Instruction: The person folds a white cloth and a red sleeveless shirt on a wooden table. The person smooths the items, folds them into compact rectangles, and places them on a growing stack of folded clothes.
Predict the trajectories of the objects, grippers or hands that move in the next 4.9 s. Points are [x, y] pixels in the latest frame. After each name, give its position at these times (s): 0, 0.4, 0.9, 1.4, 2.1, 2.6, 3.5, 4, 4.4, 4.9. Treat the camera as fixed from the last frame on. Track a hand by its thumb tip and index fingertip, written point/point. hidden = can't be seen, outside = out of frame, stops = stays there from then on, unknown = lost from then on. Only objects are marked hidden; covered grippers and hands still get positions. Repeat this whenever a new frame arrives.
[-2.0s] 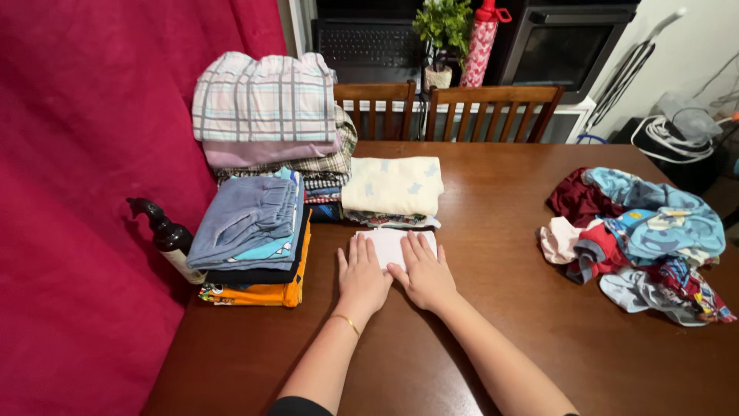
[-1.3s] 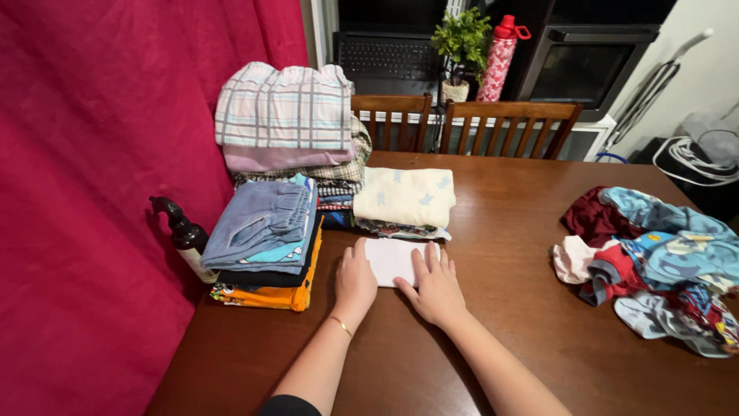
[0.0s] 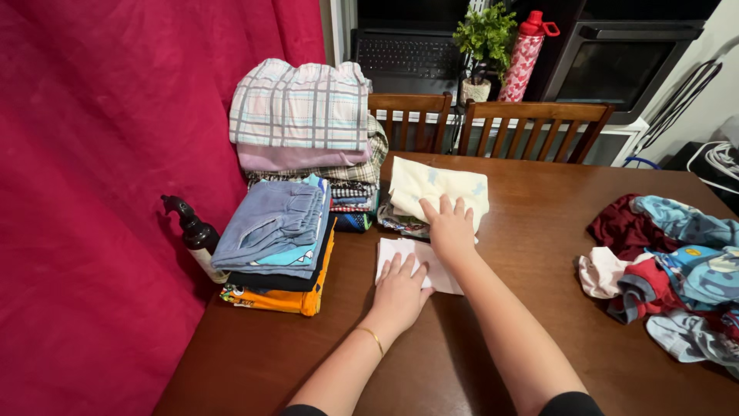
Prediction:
pale pink shorts with small print: [600, 272] [600, 272] [600, 272] [600, 272] [600, 272] [600, 272] [600, 272] [600, 272] [613, 270] [684, 239]
left hand: [431, 290]/[425, 265] [438, 284]/[431, 260] [441, 288]/[434, 264] [441, 289]/[435, 266] [441, 287]/[435, 264] [442, 286]/[436, 263] [492, 330]/[491, 305] [510, 344]/[501, 315] stops
right hand: [437, 227]/[423, 200] [442, 226]/[422, 201] [439, 230]/[424, 197] [442, 238]/[455, 209] [452, 236]/[471, 211] [454, 236]/[474, 211] [510, 307]/[513, 290] [613, 291]/[617, 289] [635, 271]/[635, 275] outside

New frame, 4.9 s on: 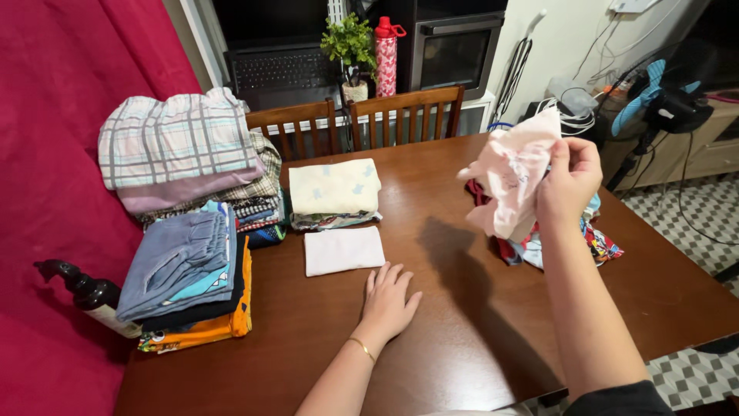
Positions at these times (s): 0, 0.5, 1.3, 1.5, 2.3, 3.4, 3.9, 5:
small folded white cloth: [344, 250] [344, 250] [344, 250] [344, 250] [344, 250] [344, 250] [344, 250] [406, 224]
pale pink shorts with small print: [512, 176] [428, 249] [389, 260] [403, 264] [417, 262] [415, 259] [456, 262] [395, 324]
left hand: [419, 295]/[409, 275] [427, 290]/[422, 263] [402, 271]/[376, 246] [404, 275]/[374, 246] [344, 251]/[331, 249] [344, 237]/[336, 227] [419, 322]/[429, 310] [380, 347]/[361, 340]
right hand: [560, 142]/[558, 145] [462, 202]/[456, 203] [408, 271]/[405, 248] [421, 261]/[417, 251] [479, 235]/[458, 219] [509, 214]/[507, 199] [443, 176]/[430, 165] [407, 239]/[408, 241]

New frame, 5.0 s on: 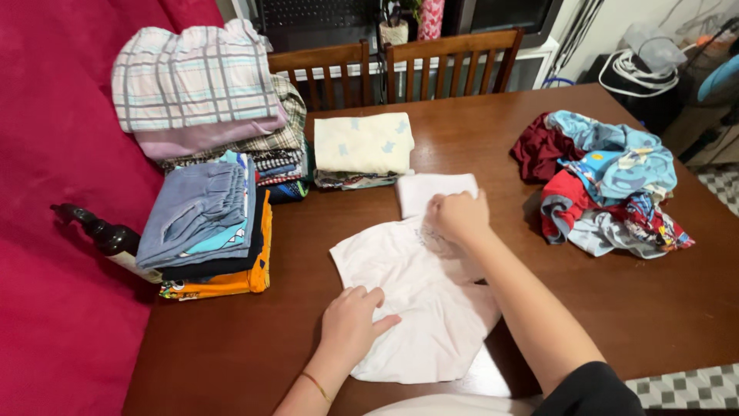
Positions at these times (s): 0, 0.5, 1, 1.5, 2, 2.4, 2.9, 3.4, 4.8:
small folded white cloth: [438, 192] [453, 164] [445, 160] stops
pale pink shorts with small print: [416, 298] [399, 293] [399, 293] [396, 293] [395, 295] [392, 296] [392, 296] [387, 288] [378, 287]
left hand: [397, 320]/[378, 310] [378, 314]/[360, 296] [346, 285]/[346, 282] [324, 246]/[316, 232] [324, 246]/[318, 232] [315, 253]/[322, 246] [325, 264]/[325, 248] [332, 286]/[312, 236] [326, 289]/[304, 235]
right hand: [436, 207]/[437, 209] [443, 188]/[444, 172] [451, 204]/[456, 203] [434, 223]/[442, 223] [436, 213]/[436, 213] [433, 214]/[426, 212] [423, 221]/[417, 215] [439, 248]/[428, 204] [408, 226]/[412, 198]

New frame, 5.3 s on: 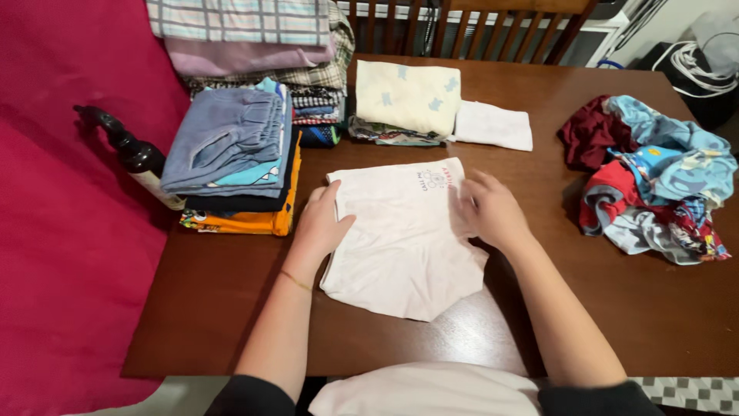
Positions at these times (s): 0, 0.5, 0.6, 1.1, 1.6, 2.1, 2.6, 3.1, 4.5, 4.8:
pale pink shorts with small print: [404, 239] [405, 234] [405, 230] [408, 225] [412, 234] [415, 237] [421, 234] [420, 230] [415, 238] [414, 238]
left hand: [352, 219]/[337, 181] [352, 266]/[358, 243] [350, 262]/[356, 234] [348, 260]/[349, 231] [349, 267]/[346, 252] [402, 218]/[408, 202] [404, 213]/[404, 186] [366, 262]/[365, 249] [369, 311]/[358, 246] [369, 311]/[358, 244]
right hand: [460, 197]/[461, 189] [472, 254]/[473, 242] [473, 233]/[471, 231] [471, 258]/[473, 197] [482, 269]/[475, 250] [481, 277]/[475, 238] [489, 279]/[487, 228] [459, 277]/[457, 244] [440, 293]/[467, 240] [448, 297]/[481, 243]

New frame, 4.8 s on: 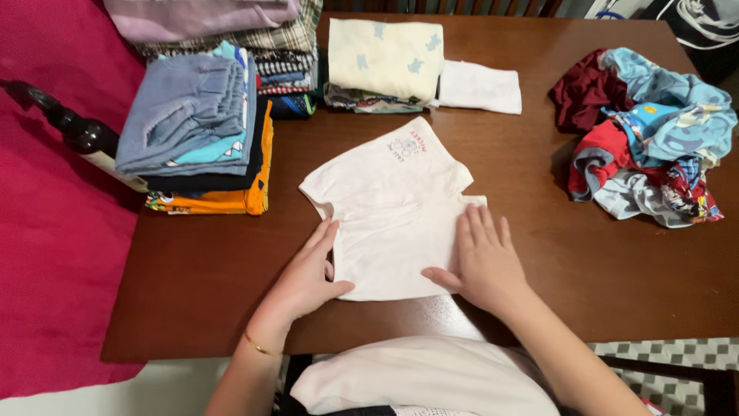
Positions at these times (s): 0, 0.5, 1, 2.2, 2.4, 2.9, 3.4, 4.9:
pale pink shorts with small print: [395, 213] [400, 214] [401, 216] [460, 200] [470, 177] [475, 169] [468, 182] [371, 237]
left hand: [348, 289]/[336, 220] [349, 287]/[335, 220] [361, 270]/[350, 226] [352, 179]/[363, 164] [362, 162]/[354, 158] [346, 118]/[360, 101] [346, 118]/[355, 106] [311, 283]/[306, 266]
right hand: [432, 272]/[466, 215] [378, 280]/[387, 231] [408, 274]/[421, 225] [537, 190]/[518, 171] [567, 157]/[571, 142] [617, 123]/[632, 106] [614, 120]/[633, 99] [403, 166]/[398, 159]

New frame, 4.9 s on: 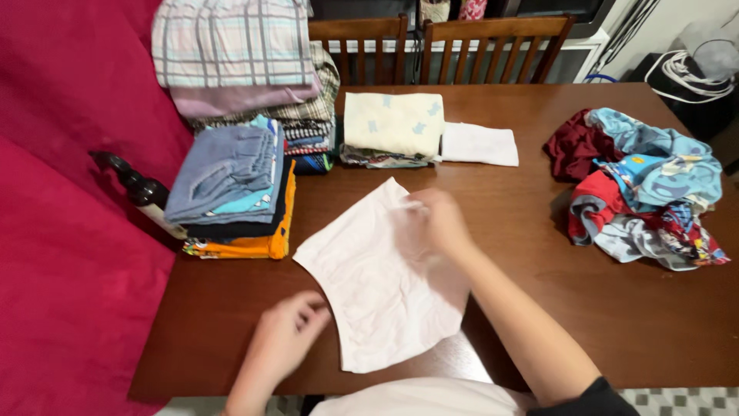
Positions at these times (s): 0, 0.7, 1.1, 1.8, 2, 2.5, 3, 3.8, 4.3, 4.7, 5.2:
pale pink shorts with small print: [383, 277] [392, 254] [395, 255] [398, 253] [397, 254] [400, 255] [389, 252] [383, 253] [392, 245] [383, 241] [382, 249]
left hand: [328, 319]/[323, 303] [337, 239]/[326, 216] [330, 228]/[326, 214] [334, 238]/[332, 206] [335, 248]/[331, 208] [338, 260]/[327, 214] [334, 236]/[321, 209] [331, 240]/[317, 218] [399, 273]/[399, 240] [391, 263]/[387, 231] [218, 219]/[194, 200]
right hand: [411, 212]/[407, 206] [451, 216]/[451, 220] [452, 201]/[463, 204] [460, 197]/[450, 195] [456, 211]/[440, 192] [470, 222]/[443, 179] [448, 223]/[435, 184] [458, 226]/[461, 225] [457, 229]/[453, 222] [451, 268]/[435, 255] [475, 241]/[476, 233]

